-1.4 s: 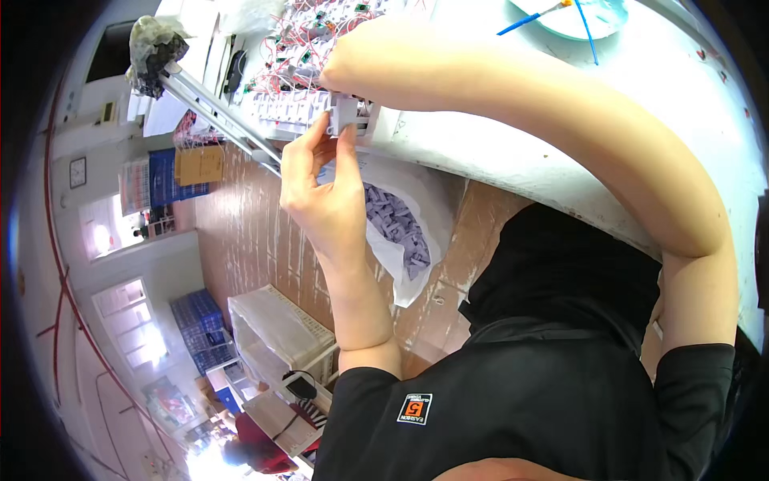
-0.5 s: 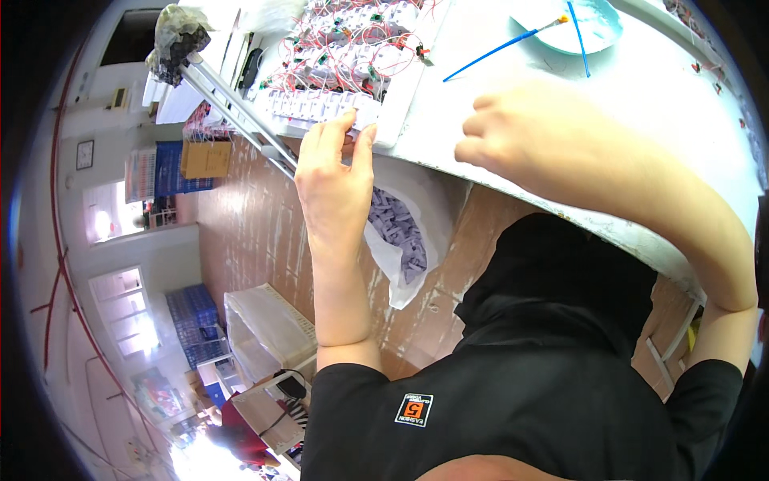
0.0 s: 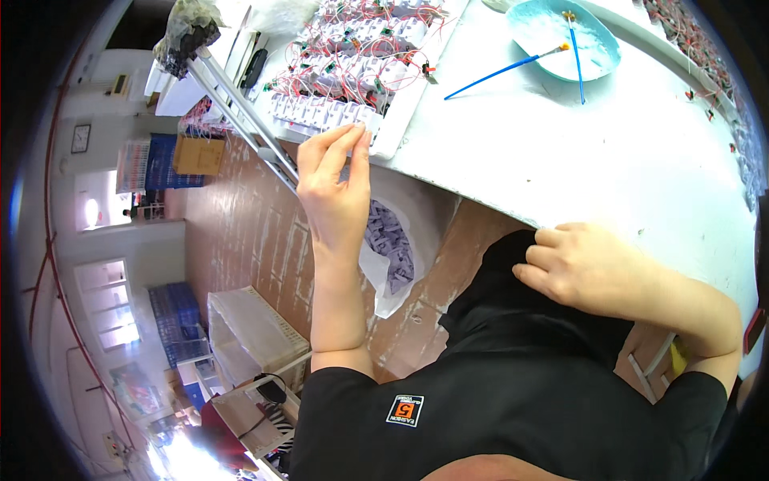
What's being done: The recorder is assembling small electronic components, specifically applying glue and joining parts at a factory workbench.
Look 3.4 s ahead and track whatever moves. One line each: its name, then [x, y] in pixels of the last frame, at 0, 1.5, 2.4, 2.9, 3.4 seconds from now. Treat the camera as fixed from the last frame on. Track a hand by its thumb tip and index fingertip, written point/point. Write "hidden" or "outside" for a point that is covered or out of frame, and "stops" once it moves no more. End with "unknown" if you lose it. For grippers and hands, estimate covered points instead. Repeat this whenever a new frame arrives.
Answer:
left hand: [364, 142]/[357, 125] [366, 179]/[354, 167] [304, 50]/[300, 44] [281, 64]/[271, 51] [335, 132]/[324, 110]
right hand: [552, 281]/[533, 269] [534, 262]/[497, 246] [523, 272]/[503, 260] [521, 277]/[514, 267] [529, 280]/[519, 268]

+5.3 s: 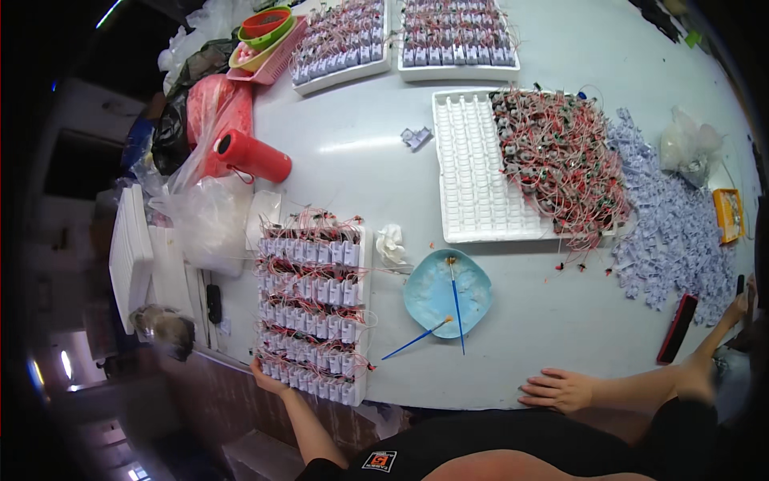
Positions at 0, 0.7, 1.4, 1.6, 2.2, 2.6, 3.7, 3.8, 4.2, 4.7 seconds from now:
left hand: [251, 363]/[256, 351] [258, 363]/[265, 352] [256, 351]/[274, 339] [251, 345]/[274, 339] [229, 344]/[266, 345] [251, 358]/[266, 350] [263, 365]/[274, 354] [263, 364]/[275, 354] [265, 368]/[276, 356] [266, 369]/[277, 359]
right hand: [546, 406]/[522, 399] [553, 398]/[529, 393] [429, 414]/[412, 398] [371, 386]/[371, 362] [366, 372]/[366, 366] [388, 339]/[377, 350] [386, 261]/[356, 274] [389, 260]/[359, 274] stops

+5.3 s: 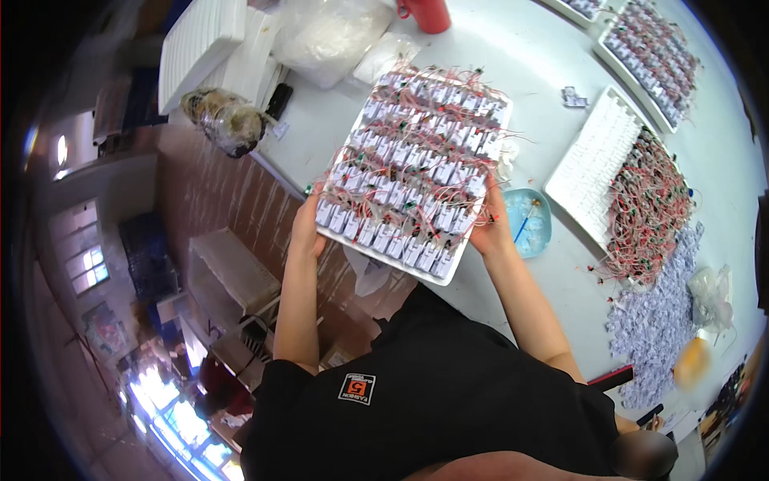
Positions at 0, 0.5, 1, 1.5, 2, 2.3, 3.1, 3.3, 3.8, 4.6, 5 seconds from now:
white foam tray filled with wired modules: [416, 168] [430, 161] [597, 88] [669, 43] [659, 49] stops
left hand: [316, 188]/[333, 182] [310, 196]/[331, 189] [444, 57]/[464, 61] outside/[598, 2] [588, 1]/[591, 16] [588, 2]/[590, 14] [530, 13]/[534, 18] outside [505, 3]/outside [497, 295]/[505, 293] [435, 292]/[439, 295]
right hand: [491, 174]/[467, 164] [507, 178]/[480, 166] [662, 147]/[644, 115] [715, 94]/[703, 82] [707, 92]/[691, 82] [706, 92]/[691, 84] [718, 129]/[718, 135] [586, 82]/[584, 67] [496, 148]/[497, 117] [539, 319]/[556, 312] [540, 314]/[558, 308]

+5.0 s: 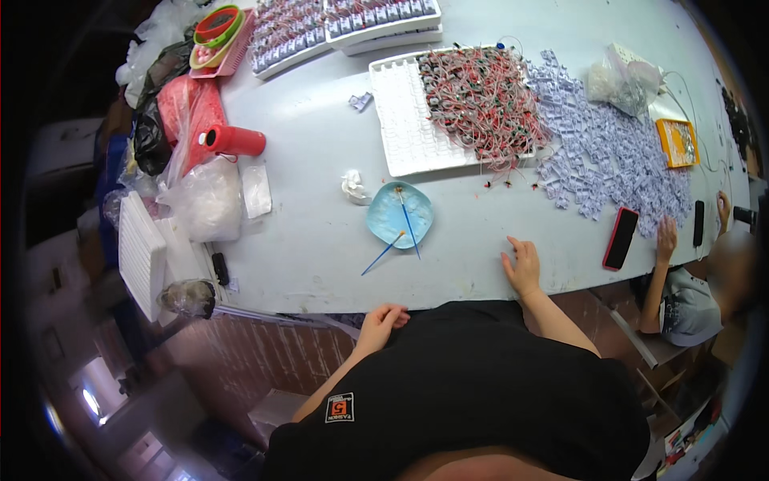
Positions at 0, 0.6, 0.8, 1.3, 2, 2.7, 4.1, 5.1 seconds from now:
white foam tray filled with wired modules: [382, 13] outside outside outside hidden hidden hidden hidden
L-shaped lavender plastic housing: [361, 102] [361, 102] [361, 102] [361, 102] [362, 103] [477, 231] stops
crumpled white tissue: [354, 186] [354, 186] [354, 186] [354, 186] [354, 186] [357, 182] [270, 248] [236, 254]
thin blue glue brush: [383, 253] [383, 253] [383, 253] [383, 253] [383, 253] [383, 253] [383, 253] [355, 249]
left hand: [396, 310]/[405, 310] [390, 305]/[397, 303] [389, 311]/[397, 309] [387, 301]/[396, 299] [360, 111]/[355, 98] [363, 187]/[353, 172] [273, 243]/[269, 241] [356, 269]/[353, 265]
right hand: [502, 255]/[508, 237] [413, 26]/[407, 37] [416, 18]/[404, 21] outside [466, 247]/[463, 217] [523, 237]/[516, 233] [439, 268]/[416, 281] [392, 248]/[392, 251]

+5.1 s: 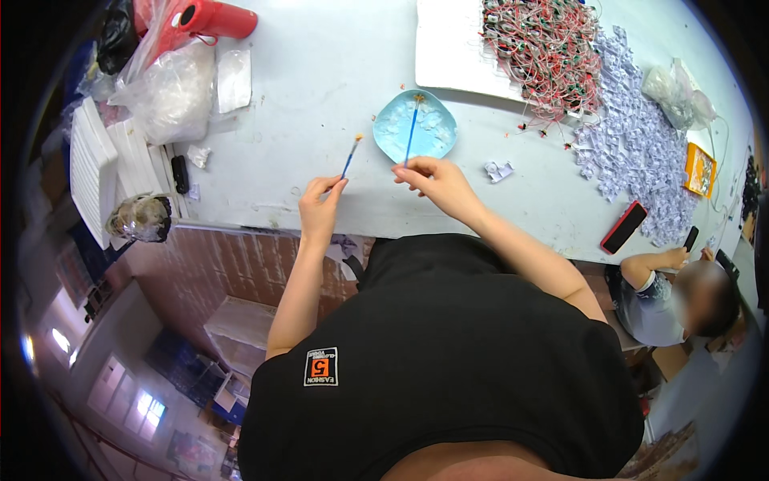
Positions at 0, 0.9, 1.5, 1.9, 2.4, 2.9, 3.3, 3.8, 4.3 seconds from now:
thin blue glue brush: [350, 160] [367, 116] stops
thin blue glue brush: [411, 133] [398, 156] [395, 163] stops
flat white tissue pack: [234, 79] [234, 79] [234, 79] [234, 79] [226, 147] [363, 264] hidden hidden hidden
left hand: [345, 184]/[342, 178] [376, 174]/[375, 167] [308, 146]/[302, 144] [245, 123]/[228, 123] [234, 169]/[231, 172] [358, 285]/[356, 285] [362, 201]/[357, 192] [467, 163]/[473, 156] [470, 148]/[477, 140]
right hand: [401, 169]/[397, 171] [430, 237]/[421, 226] [445, 230]/[439, 219] [503, 218]/[502, 210] [500, 213]/[497, 208] [516, 232]/[521, 215] [518, 244]/[522, 228] [507, 242]/[512, 228] [504, 240]/[513, 225]

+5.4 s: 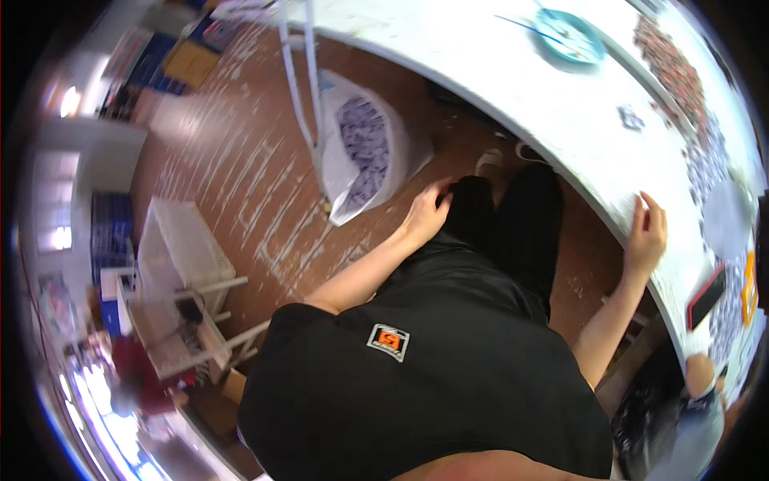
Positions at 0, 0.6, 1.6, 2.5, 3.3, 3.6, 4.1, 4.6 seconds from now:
handful of lavender plastic parts: hidden hidden hidden hidden hidden hidden [357, 174] [341, 157]
left hand: [449, 196]/[448, 180] [376, 179]/[375, 164] [348, 207]/[343, 192] [369, 203]/[363, 188] [370, 198]/[367, 184] [370, 198]/[369, 184] [373, 173]/[364, 162] [355, 155]/[333, 141]
right hand: [640, 200]/[643, 194] [624, 196]/[632, 193] [607, 170]/[612, 159] [576, 172]/[583, 154] [570, 167]/[578, 152] [567, 167]/[575, 152] [569, 166]/[580, 150] [574, 161]/[582, 145]

